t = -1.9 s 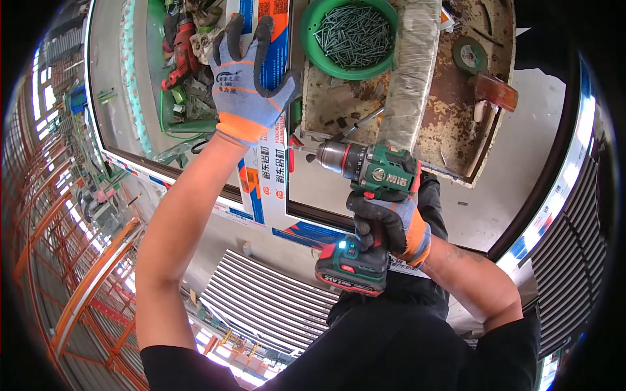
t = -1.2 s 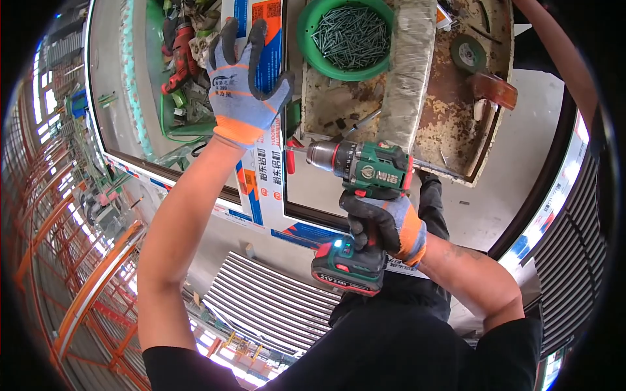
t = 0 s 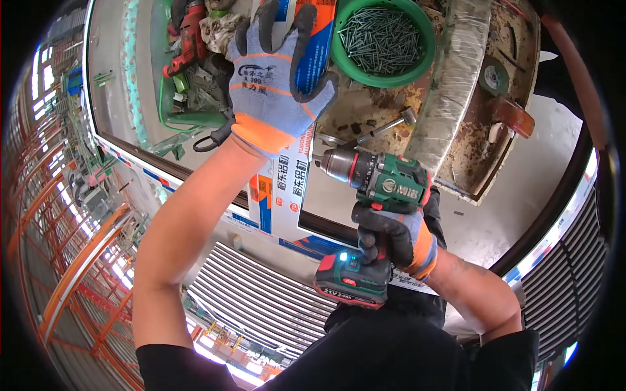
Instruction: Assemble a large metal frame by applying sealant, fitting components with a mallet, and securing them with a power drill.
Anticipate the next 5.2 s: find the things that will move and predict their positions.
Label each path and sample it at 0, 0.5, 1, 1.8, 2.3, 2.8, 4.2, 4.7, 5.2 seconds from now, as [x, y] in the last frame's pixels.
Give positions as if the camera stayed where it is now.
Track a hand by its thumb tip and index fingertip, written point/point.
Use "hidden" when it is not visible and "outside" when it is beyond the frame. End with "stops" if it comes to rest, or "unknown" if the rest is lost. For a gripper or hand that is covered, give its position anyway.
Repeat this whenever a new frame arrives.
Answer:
green cordless drill: [383, 192] [385, 191] [501, 273] [504, 308] [499, 305] [501, 297] [501, 335] [541, 319] [538, 316]
left hand: [335, 80]/[317, 10] [331, 70]/[327, 10] [356, 67]/[358, 55] [379, 49]/[378, 45] [354, 39]/[348, 36] [401, 131]/[407, 121] [439, 312]/[443, 307] [484, 333]/[490, 330] [480, 331]/[485, 329]
right hand: [366, 219]/[365, 215] [365, 207]/[356, 196] [488, 277]/[486, 256] [492, 305]/[497, 287] [484, 303]/[488, 284] [483, 298]/[489, 285] [494, 338]/[494, 331] [538, 323]/[535, 314] [538, 319]/[532, 314]

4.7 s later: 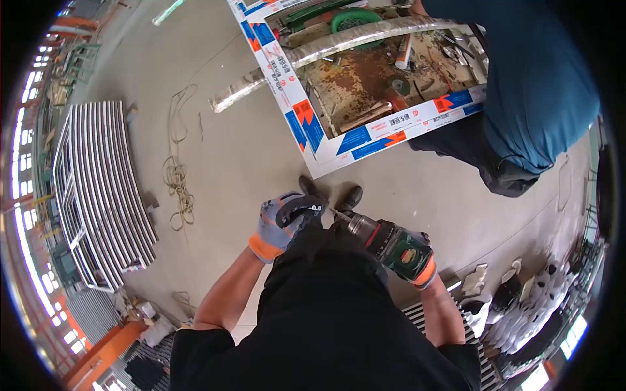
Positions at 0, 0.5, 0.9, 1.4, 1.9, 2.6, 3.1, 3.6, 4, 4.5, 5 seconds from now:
green cordless drill: [393, 246] [390, 223] [397, 175] [394, 88] [370, 86] [352, 77] [352, 80] [358, 85] stops
long metal screw: hidden hidden hidden [317, 79] [305, 92] [295, 84] [295, 87] [294, 100] [296, 96] [296, 98] [298, 104]
left hand: [305, 214]/[316, 204] [303, 195]/[312, 188] [309, 149]/[316, 135] [274, 98]/[272, 91] [279, 79]/[281, 70] [276, 81]/[280, 71] [277, 78]/[279, 71] [276, 79]/[280, 72] [281, 73]/[280, 74] [280, 75]/[281, 74] [283, 76]/[287, 72]
right hand: [387, 256]/[383, 230] [389, 238]/[381, 210] [393, 178]/[381, 153] [394, 97]/[381, 88] [374, 96]/[361, 83] [360, 85]/[344, 75] [358, 78]/[338, 83] [361, 70]/[345, 87] [369, 62]/[345, 79] [354, 83]/[342, 86] [352, 70]/[338, 82]

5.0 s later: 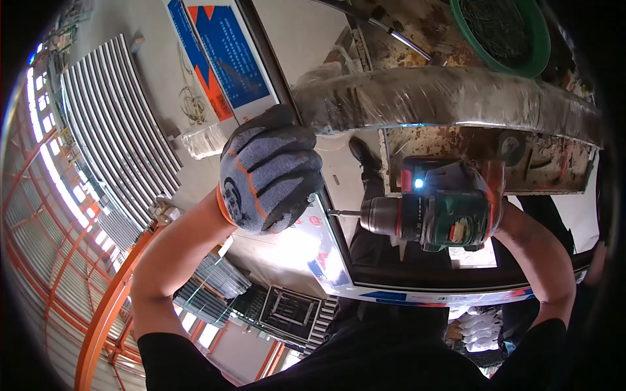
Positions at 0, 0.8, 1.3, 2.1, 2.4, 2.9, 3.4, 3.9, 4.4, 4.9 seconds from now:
green cordless drill: [437, 214] [422, 218] [407, 194] [434, 329] [432, 328] [438, 324] [441, 356] [424, 362] [422, 354] [462, 205]
long metal screw: hidden hidden hidden hidden [346, 304] [353, 321] [359, 334] [353, 339] hidden hidden
left hand: [305, 191]/[315, 178] [310, 191]/[319, 176] [303, 180]/[312, 162] [338, 287]/[338, 288] [341, 300]/[341, 304] [353, 320]/[357, 322] [356, 330]/[355, 336] [350, 336]/[347, 339] [364, 325]/[366, 325] [433, 236]/[426, 222]
right hand: [451, 167]/[417, 167] [422, 184]/[405, 186] [401, 192]/[378, 168] [442, 330]/[447, 298] [428, 330]/[439, 304] [439, 328]/[437, 299] [461, 360]/[431, 337] [416, 359]/[411, 346] [422, 369]/[424, 325] [483, 240]/[515, 157]

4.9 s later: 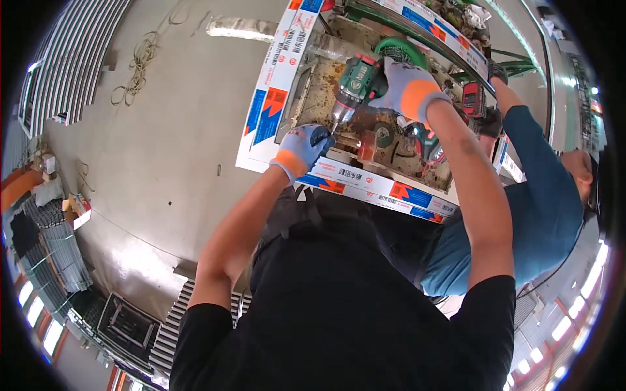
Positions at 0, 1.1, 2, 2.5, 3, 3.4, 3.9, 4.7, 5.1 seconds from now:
green cordless drill: [360, 86] [346, 112] [348, 115] [351, 117] [348, 115] stops
left hand: [327, 143]/[321, 137] [324, 169]/[309, 161] [299, 157]/[300, 146] [307, 158]/[305, 141] [357, 135]/[347, 125] [360, 129]/[351, 121] stops
right hand: [374, 108]/[389, 65] [360, 129]/[364, 93] [363, 135]/[365, 94] [366, 133]/[369, 97] [360, 135]/[369, 100] [360, 133]/[368, 102] stops

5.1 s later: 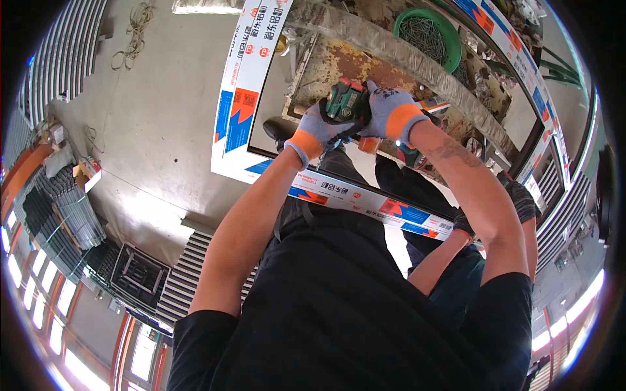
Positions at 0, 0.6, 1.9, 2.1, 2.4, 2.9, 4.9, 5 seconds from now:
green cordless drill: [346, 103] [360, 117] [380, 128] [377, 128] [383, 128] [377, 128] [361, 83] [361, 83]
left hand: [361, 123]/[355, 107] [298, 181]/[299, 159] [315, 181]/[315, 164] [313, 180]/[313, 164] [312, 179]/[314, 162] [325, 181]/[324, 163] [167, 186]/[166, 190] [163, 180]/[160, 184]
right hand: [361, 127]/[375, 89] [372, 135]/[371, 120] [387, 146]/[369, 136] [383, 143]/[368, 135] [385, 136]/[372, 135] [371, 127]/[362, 129] [350, 125]/[359, 124] [351, 119]/[360, 119]

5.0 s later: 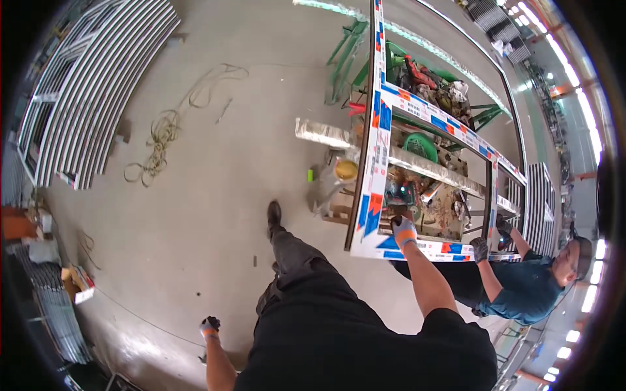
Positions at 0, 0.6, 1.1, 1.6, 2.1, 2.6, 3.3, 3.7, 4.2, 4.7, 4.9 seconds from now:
dirty white rag: [442, 100] [442, 100] [442, 100] [442, 100] [442, 100] [442, 100] [433, 82] [377, 116] [371, 174] [379, 153] [371, 148]
left hand: [209, 317]/[208, 321] [178, 272]/[181, 275] [154, 130]/[157, 135] [207, 61]/[208, 67] [272, 34]/[269, 34] [367, 40]/[377, 40] [376, 35]/[380, 37] [382, 38]/[386, 41] [379, 36]/[382, 38] stops
right hand: [393, 218]/[396, 217] [382, 149]/[388, 144] [332, 157]/[341, 152] [333, 97]/[345, 96] [353, 83]/[367, 88] [400, 101]/[407, 114] [418, 73]/[430, 85] [371, 104]/[371, 116] [376, 161]/[375, 169] [367, 137]/[371, 144] [368, 137]/[368, 144]

